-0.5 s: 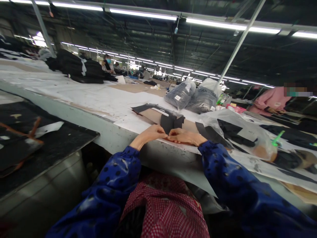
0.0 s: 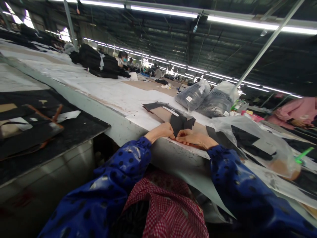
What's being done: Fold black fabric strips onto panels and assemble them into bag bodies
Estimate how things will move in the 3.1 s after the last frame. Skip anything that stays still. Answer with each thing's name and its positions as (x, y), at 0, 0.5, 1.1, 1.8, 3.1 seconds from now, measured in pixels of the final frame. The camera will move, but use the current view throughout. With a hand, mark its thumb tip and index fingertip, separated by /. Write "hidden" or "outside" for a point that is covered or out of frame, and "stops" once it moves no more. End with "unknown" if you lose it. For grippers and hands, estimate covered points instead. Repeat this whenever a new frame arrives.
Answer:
rust-brown bag panel with black strips: (196, 131) (196, 132) (203, 136) (208, 138) (236, 165)
right hand: (176, 139)/(178, 140) (176, 140)/(179, 140) (190, 151)/(190, 147) (200, 149)/(198, 141) (222, 123)/(211, 122)

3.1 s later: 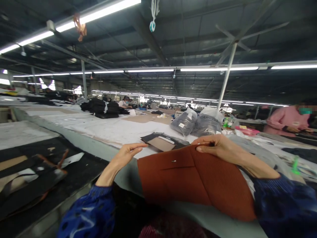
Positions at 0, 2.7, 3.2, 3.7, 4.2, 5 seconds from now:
rust-brown bag panel with black strips: (196, 178) hidden outside outside (47, 172) (47, 172)
black bag panel with tan pocket: (163, 142) (163, 142) (163, 142) (165, 145) (167, 148) (170, 166)

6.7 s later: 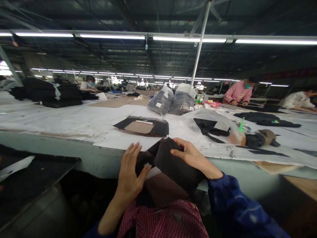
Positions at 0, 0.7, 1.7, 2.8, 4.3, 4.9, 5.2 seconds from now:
black bag panel with tan pocket: (166, 175) (169, 184) (172, 186) (172, 191) (170, 191) (167, 191) (167, 193)
left hand: (147, 163)/(142, 148) (163, 161)/(159, 167) (163, 169)/(165, 161) (168, 175)/(166, 172) (167, 176)/(167, 171) (168, 176)/(167, 175) (166, 172)/(164, 176)
right hand: (170, 151)/(167, 146) (176, 152)/(174, 132) (167, 165)/(165, 144) (168, 163)/(158, 157) (170, 167)/(162, 164) (166, 172)/(161, 164) (170, 174)/(162, 167)

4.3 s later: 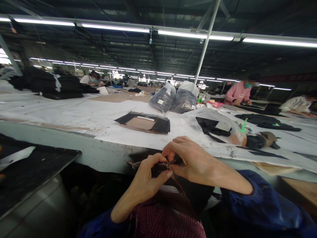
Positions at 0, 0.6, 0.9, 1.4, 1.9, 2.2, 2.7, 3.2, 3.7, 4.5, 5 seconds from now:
black bag panel with tan pocket: (173, 185) (170, 185) (169, 187) (165, 176) (181, 169) (174, 171) (175, 174) (175, 173) (173, 174) (166, 177) (162, 179)
left hand: (170, 171)/(169, 166) (171, 171)/(169, 170) (168, 167)/(166, 171) (118, 143)/(124, 135) (152, 148)/(153, 151) (152, 151)/(155, 151) (158, 150)/(157, 153) (156, 151)/(157, 151) (157, 147)/(157, 148) unknown
right hand: (172, 163)/(166, 159) (169, 167)/(164, 160) (174, 169)/(165, 162) (180, 155)/(179, 158) (188, 131)/(185, 128) (170, 137)/(170, 139) (158, 154)/(161, 150) (158, 151)/(161, 149) (160, 140)/(164, 144) (219, 141)/(219, 140) (218, 139)/(222, 138)

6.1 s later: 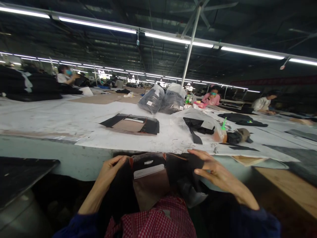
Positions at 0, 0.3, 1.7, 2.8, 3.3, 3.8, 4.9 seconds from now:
black bag panel with tan pocket: (150, 180) (153, 180) (160, 174) (161, 173) (162, 173) (162, 172) (163, 176)
black fabric strip: (194, 165) (188, 162) (210, 144) (150, 201) (149, 200) (149, 200) (154, 201)
left hand: (129, 158)/(132, 160) (85, 150)/(99, 149) (143, 159)/(142, 165) (139, 157)/(141, 166) (140, 156)/(143, 169) (141, 157)/(145, 171) (146, 169)/(145, 176)
right hand: (197, 169)/(198, 176) (191, 154)/(197, 165) (215, 131)/(212, 138) (148, 177)/(143, 177) (149, 176)/(144, 175) (149, 176)/(144, 175) (150, 166)/(146, 155)

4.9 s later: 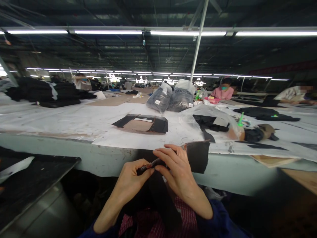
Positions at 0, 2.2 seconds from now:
black fabric strip: (162, 200) (161, 177)
black fabric strip: (208, 136) (224, 114)
left hand: (154, 168)/(153, 175) (149, 147)/(148, 144)
right hand: (157, 165)/(152, 154) (232, 92)/(230, 96)

